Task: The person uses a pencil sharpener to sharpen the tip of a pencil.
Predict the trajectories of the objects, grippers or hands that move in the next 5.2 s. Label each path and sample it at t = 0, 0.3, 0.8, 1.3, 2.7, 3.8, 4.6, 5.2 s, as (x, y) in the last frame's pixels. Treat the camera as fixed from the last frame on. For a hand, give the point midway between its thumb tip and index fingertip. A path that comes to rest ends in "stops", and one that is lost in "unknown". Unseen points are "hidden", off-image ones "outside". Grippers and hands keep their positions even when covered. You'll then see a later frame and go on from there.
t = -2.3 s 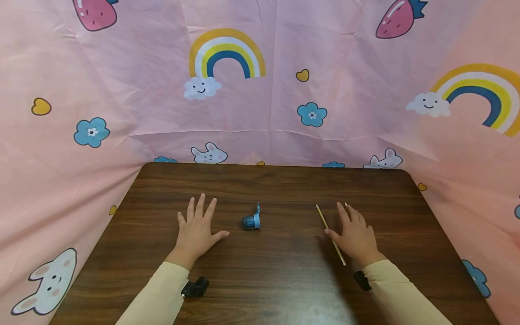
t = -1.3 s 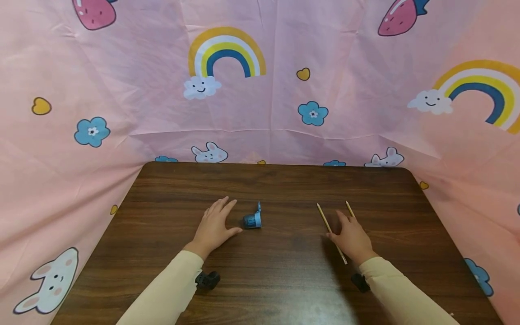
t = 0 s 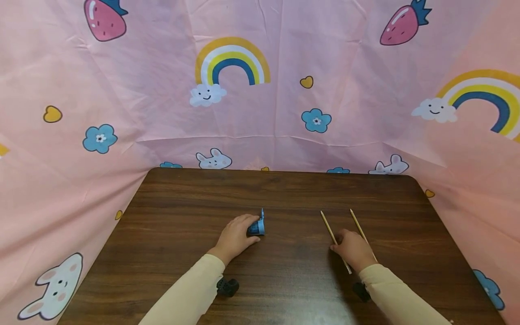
yellow pencil: (336, 242) (336, 242) (335, 241) (335, 237) (334, 222) (323, 220) (312, 221) (306, 222)
right hand: (325, 243) (325, 245) (327, 246) (329, 244) (328, 226) (321, 224) (312, 223) (307, 223)

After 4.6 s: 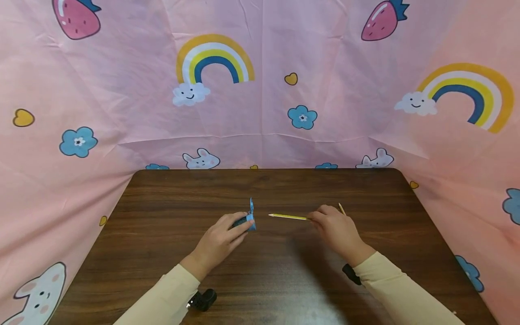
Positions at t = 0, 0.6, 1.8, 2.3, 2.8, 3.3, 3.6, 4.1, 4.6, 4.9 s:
yellow pencil: (301, 218) (294, 220) (284, 223) (284, 223) (282, 222) (277, 220) (278, 221) (277, 232) (275, 223) (272, 220)
right hand: (301, 220) (295, 220) (286, 222) (285, 223) (284, 222) (292, 218) (296, 218) (290, 236) (286, 224) (288, 217)

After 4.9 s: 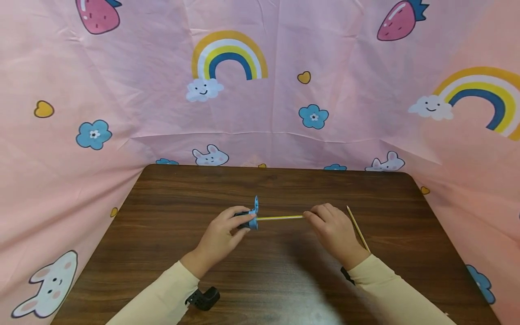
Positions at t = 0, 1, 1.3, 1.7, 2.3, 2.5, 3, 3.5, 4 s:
right hand: (297, 215) (292, 220) (293, 213) (296, 217) (294, 227) (290, 220) (293, 220) (294, 232) (289, 215)

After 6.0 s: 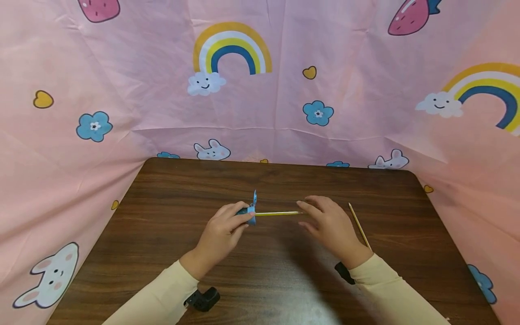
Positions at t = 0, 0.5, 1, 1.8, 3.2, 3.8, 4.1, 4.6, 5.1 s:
blue pencil sharpener: (249, 214) (251, 217) (249, 225) (249, 215) (252, 220) (251, 217) (251, 222) (255, 224) (250, 213)
yellow pencil: (279, 213) (282, 216) (279, 230) (279, 212) (283, 220) (281, 215) (282, 220) (284, 229) (281, 213)
right hand: (290, 214) (297, 212) (290, 237) (292, 210) (290, 222) (297, 211) (294, 217) (293, 234) (290, 213)

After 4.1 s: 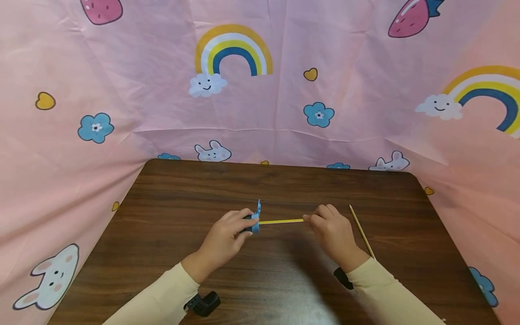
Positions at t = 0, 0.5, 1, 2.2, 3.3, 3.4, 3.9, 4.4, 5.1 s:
right hand: (296, 218) (295, 235) (291, 215) (294, 235) (300, 211) (300, 212) (294, 236) (291, 226) (295, 215)

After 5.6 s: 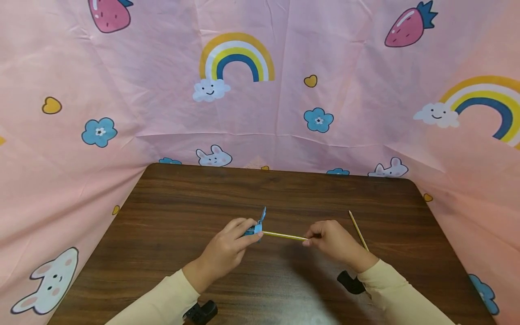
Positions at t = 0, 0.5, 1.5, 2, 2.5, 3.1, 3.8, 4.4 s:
yellow pencil: (286, 237) (280, 223) (283, 229) (283, 228) (281, 220) (284, 224) (286, 232) (283, 221)
right hand: (295, 243) (289, 225) (291, 235) (291, 233) (292, 219) (299, 218) (295, 239) (290, 217)

